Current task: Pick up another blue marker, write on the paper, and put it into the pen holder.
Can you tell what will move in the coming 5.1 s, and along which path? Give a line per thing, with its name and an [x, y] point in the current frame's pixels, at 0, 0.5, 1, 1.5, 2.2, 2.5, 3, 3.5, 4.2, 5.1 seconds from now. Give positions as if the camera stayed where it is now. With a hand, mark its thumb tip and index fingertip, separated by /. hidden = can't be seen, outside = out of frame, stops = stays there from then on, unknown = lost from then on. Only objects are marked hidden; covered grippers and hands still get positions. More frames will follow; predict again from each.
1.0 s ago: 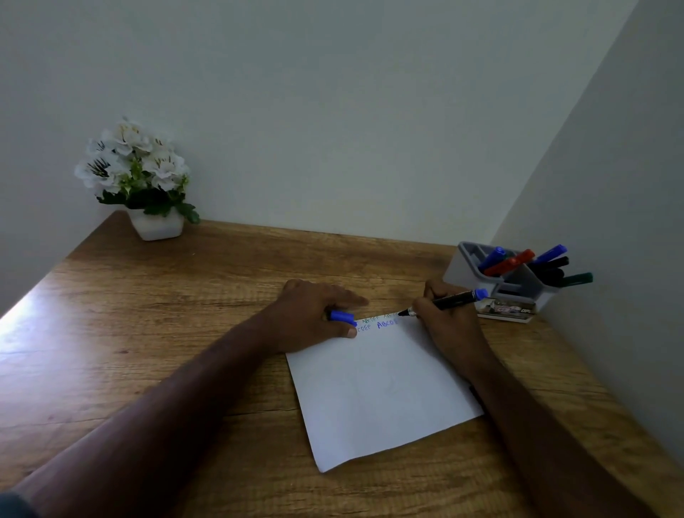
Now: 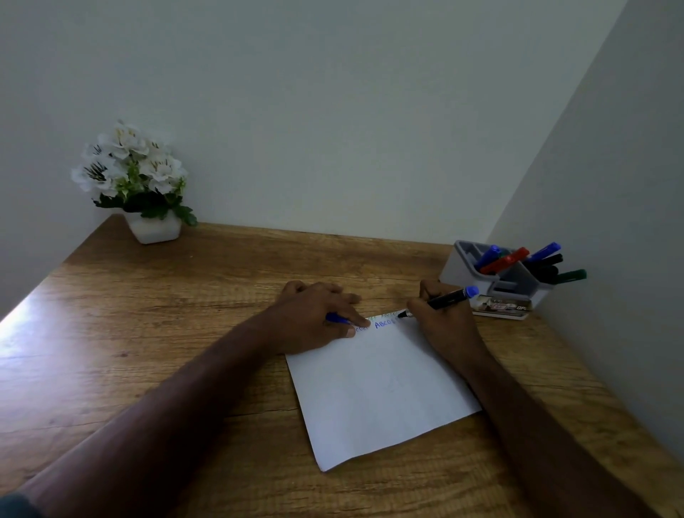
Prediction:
blue marker with black barrel: [444, 300] [451, 299] [425, 304] [413, 304] [413, 298] [412, 298] [409, 299] [451, 239] [545, 237] [507, 229]
blue marker cap: [338, 318] [336, 317] [335, 312] [346, 297] [356, 299] [357, 299] [356, 302] [411, 270] [583, 215] [520, 219]
left hand: [354, 327]/[370, 318] [356, 325]/[369, 294] [344, 317]/[344, 305] [347, 302]/[353, 292] [365, 302]/[372, 297] [368, 307]/[373, 301] [371, 309]/[373, 304] [394, 280]/[392, 284] [474, 271]/[470, 274] [463, 283]/[467, 274]
right hand: [409, 301]/[430, 315] [414, 295]/[426, 306] [399, 298]/[397, 302] [395, 299]/[394, 302] [390, 294]/[401, 302] [391, 294]/[403, 302] [388, 297]/[393, 302] [434, 258]/[423, 249] [591, 216]/[590, 214] [591, 250]/[562, 270]

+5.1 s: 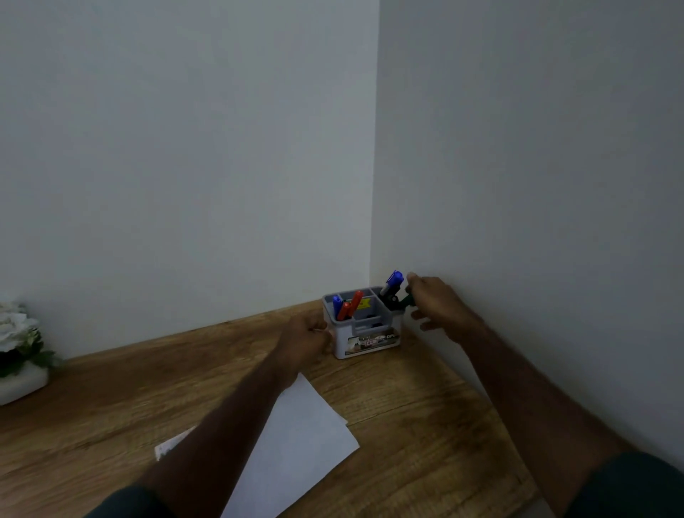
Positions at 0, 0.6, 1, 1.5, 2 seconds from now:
gray pen holder: [363, 325] [353, 300] [346, 297] [344, 302] [344, 302]
left hand: [328, 334]/[333, 324] [320, 306]/[326, 298] [316, 310]/[317, 304] [242, 378]/[236, 378] [215, 430]/[210, 401]
right hand: [413, 274]/[406, 294] [393, 253]/[382, 277] [389, 262]/[373, 283] [291, 364]/[295, 372] [264, 409]/[270, 407]

